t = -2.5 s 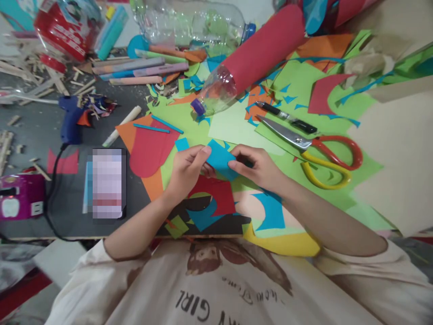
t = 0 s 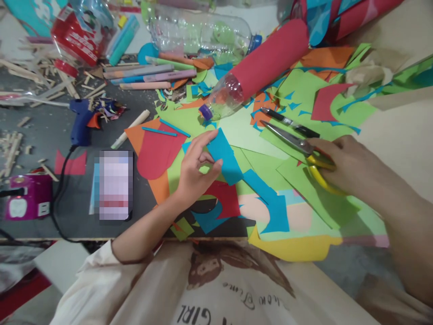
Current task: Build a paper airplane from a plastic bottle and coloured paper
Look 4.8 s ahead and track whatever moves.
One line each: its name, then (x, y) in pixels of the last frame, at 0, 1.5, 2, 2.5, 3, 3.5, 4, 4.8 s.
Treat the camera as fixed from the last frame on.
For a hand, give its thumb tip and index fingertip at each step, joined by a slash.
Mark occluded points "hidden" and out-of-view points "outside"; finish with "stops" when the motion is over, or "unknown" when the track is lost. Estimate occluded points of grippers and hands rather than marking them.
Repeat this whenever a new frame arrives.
scissors with red and yellow handles: (310, 152) (266, 198) (265, 198) (264, 198) (263, 198) (263, 199) (284, 174) (313, 140)
left hand: (220, 161)/(220, 134) (222, 163)/(214, 129) (222, 162)/(213, 128) (222, 163)/(214, 128) (224, 165)/(216, 129) (225, 165)/(217, 129) (223, 163)/(218, 132) (216, 155)/(223, 136)
right hand: (320, 164)/(307, 144) (268, 213)/(249, 204) unknown

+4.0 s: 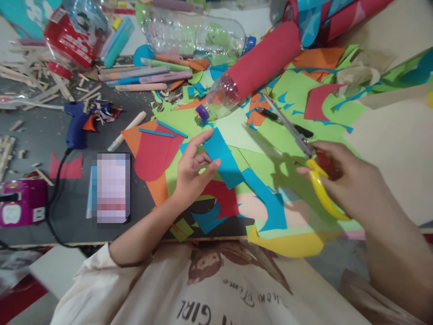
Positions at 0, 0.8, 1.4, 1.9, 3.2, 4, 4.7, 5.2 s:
blue paper strip: (223, 159) (228, 155) (231, 159) (236, 161) (234, 150) (220, 139) (223, 139) (228, 138)
scissors with red and yellow handles: (280, 173) (307, 138) (307, 138) (307, 138) (307, 138) (307, 140) (316, 151) (294, 175)
left hand: (220, 163)/(214, 132) (214, 155)/(219, 136) (219, 157)/(220, 139) (235, 173)/(235, 156) (231, 169)/(238, 161) (220, 160)/(229, 149) (227, 166)/(232, 144) (226, 172)/(236, 144)

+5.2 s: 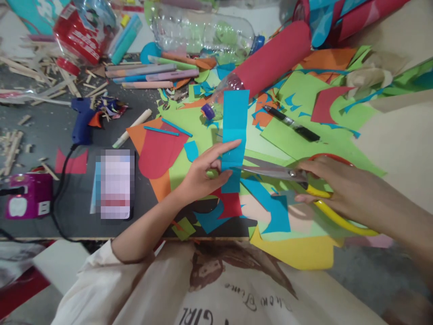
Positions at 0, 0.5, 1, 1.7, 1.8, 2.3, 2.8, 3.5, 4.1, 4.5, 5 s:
blue paper strip: (234, 137) (243, 139) (242, 138) (238, 137) (234, 132) (233, 130) (244, 136) (236, 161) (234, 154) (234, 156) (237, 154)
scissors with red and yellow handles: (300, 177) (283, 174) (283, 173) (286, 176) (290, 172) (303, 156) (308, 152) stops
left hand: (231, 172)/(242, 144) (231, 175)/(250, 149) (231, 174)/(249, 149) (229, 173)/(246, 147) (228, 171)/(243, 143) (228, 169)/(240, 143) (234, 174)/(247, 153) (228, 159)/(231, 146) (227, 158)/(224, 143) (233, 161)/(229, 150) (236, 161)/(229, 156)
right hand: (296, 195)/(293, 174) (281, 193)/(277, 170) (282, 191)/(278, 171) (287, 192)/(281, 174) (291, 188)/(287, 171) (316, 163)/(306, 149) (244, 142)/(249, 145) (242, 154)/(235, 163) (240, 151)/(242, 142) (241, 153)/(239, 145) (241, 151)/(246, 157)

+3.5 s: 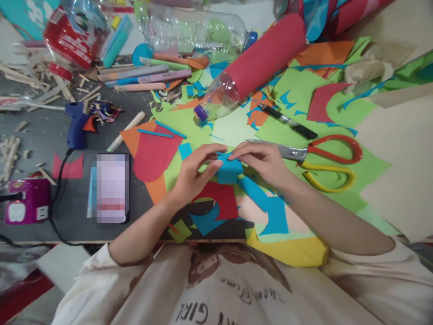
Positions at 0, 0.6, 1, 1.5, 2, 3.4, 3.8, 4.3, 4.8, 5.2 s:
blue paper strip: (229, 163) (228, 156) (228, 158) (231, 156) (228, 156) (223, 157) stops
left hand: (221, 162)/(225, 148) (220, 161)/(217, 144) (226, 163)/(223, 151) (229, 163)/(224, 157) (224, 167)/(227, 163) (213, 173)/(223, 168) stops
right hand: (235, 156)/(229, 165) (233, 153)/(236, 143) (233, 156)/(232, 146) (232, 153)/(240, 159) (233, 150)/(243, 157) (230, 150)/(235, 156) stops

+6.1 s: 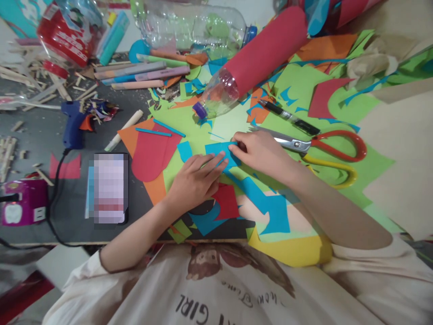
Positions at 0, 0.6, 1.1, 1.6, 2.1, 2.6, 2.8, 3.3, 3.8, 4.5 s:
black pen: (290, 116) (290, 116) (290, 116) (290, 116) (290, 116) (287, 115) (284, 117) (384, 56) (245, 147) (241, 146)
left hand: (214, 177)/(226, 163) (211, 176)/(226, 162) (207, 176)/(227, 162) (205, 176)/(226, 163) (213, 178)/(227, 162) (216, 179)/(229, 162) (216, 179)/(229, 162) (217, 179)/(229, 163) (216, 179)/(228, 165) (210, 176)/(223, 160)
right hand: (232, 146)/(233, 152) (232, 146)/(233, 151) (237, 174)/(226, 171) (240, 179)/(224, 179) (239, 179)/(225, 176) (301, 123)/(298, 119) (303, 127)/(299, 123) (342, 93)/(344, 85) (231, 156)/(228, 152) (229, 161)/(222, 155)

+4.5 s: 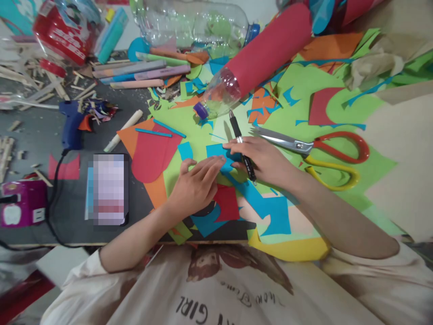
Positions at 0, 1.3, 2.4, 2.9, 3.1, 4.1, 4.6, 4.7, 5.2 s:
black pen: (242, 147) (279, 153) (273, 158) (271, 161) (271, 159) (283, 154) (283, 153) (282, 153) (286, 152)
left hand: (211, 177)/(224, 161) (218, 183)/(228, 168) (220, 183)/(228, 168) stops
right hand: (230, 163)/(223, 156) (238, 141)/(239, 141) (224, 155)/(235, 159) (225, 155)/(235, 158) (227, 151)/(237, 157) (239, 147)/(248, 152) (242, 146)/(250, 153) (242, 146)/(250, 154) (245, 147)/(254, 153)

